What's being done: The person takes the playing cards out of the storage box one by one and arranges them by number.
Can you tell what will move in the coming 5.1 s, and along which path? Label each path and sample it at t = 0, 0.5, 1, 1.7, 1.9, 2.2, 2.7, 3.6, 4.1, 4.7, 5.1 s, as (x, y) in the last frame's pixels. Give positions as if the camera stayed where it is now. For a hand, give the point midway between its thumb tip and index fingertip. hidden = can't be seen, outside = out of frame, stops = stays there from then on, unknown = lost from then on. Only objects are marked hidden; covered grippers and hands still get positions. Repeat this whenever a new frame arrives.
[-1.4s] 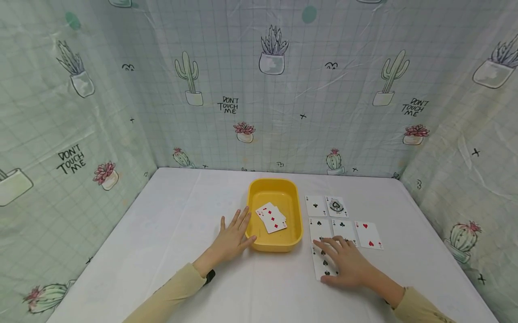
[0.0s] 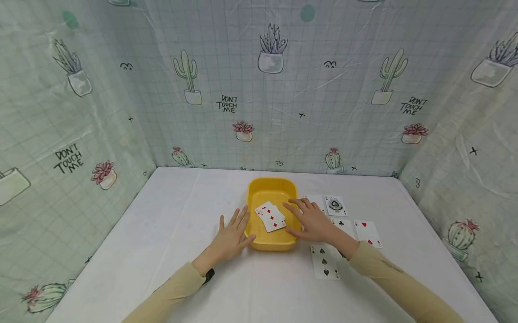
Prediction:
three of diamonds playing card: (270, 217) (270, 217) (270, 217) (270, 217) (271, 216) (271, 216) (272, 217) (273, 213) (284, 213) (300, 222) (317, 231)
right hand: (283, 217) (273, 213) (266, 217) (263, 221) (263, 220) (263, 219) (264, 219) (266, 215) (276, 215) (292, 224) (309, 232)

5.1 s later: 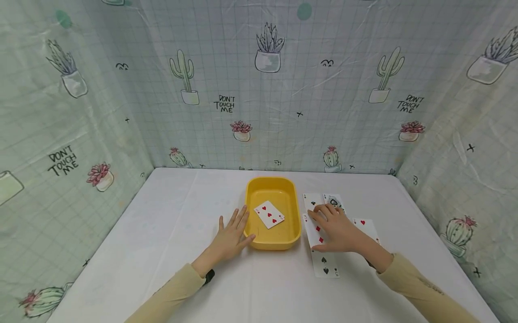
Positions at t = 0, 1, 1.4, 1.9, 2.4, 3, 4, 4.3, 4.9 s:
three of diamonds playing card: (317, 230) (345, 256) (350, 259) stops
right hand: (309, 231) (336, 256) (340, 262) (341, 263) (341, 262) (337, 253) (301, 214) (289, 211) (275, 212)

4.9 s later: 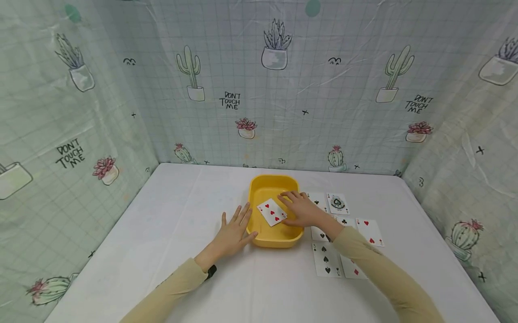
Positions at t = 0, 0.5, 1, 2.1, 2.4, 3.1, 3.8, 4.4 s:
three of hearts playing card: (272, 212) (272, 212) (271, 213) (273, 212) (273, 212) (274, 209) (284, 204) (300, 206)
right hand: (278, 210) (270, 215) (267, 215) (265, 215) (267, 214) (266, 211) (275, 206) (292, 208)

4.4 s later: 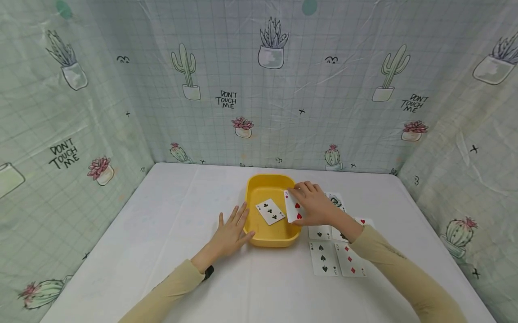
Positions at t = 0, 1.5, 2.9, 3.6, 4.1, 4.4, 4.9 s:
three of hearts playing card: (297, 205) (355, 238) (381, 266) stops
right hand: (289, 207) (346, 239) (373, 266) (370, 266) (370, 266) (366, 260) (353, 241)

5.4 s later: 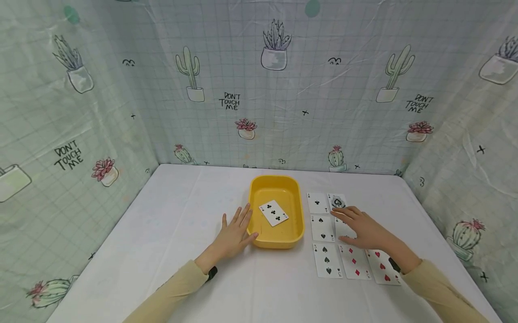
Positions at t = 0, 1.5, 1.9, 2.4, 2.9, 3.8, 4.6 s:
right hand: (334, 226) (286, 207) (277, 212) (270, 214) (266, 214) (267, 215) (273, 213)

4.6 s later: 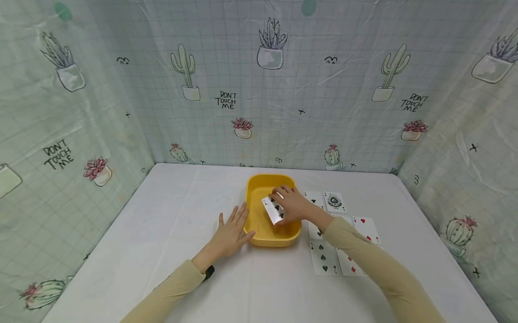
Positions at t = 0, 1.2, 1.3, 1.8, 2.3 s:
three of clubs playing card: (276, 208) (333, 222) (339, 224) (366, 236) (391, 246)
right hand: (270, 212) (326, 225) (332, 227) (360, 239) (384, 248)

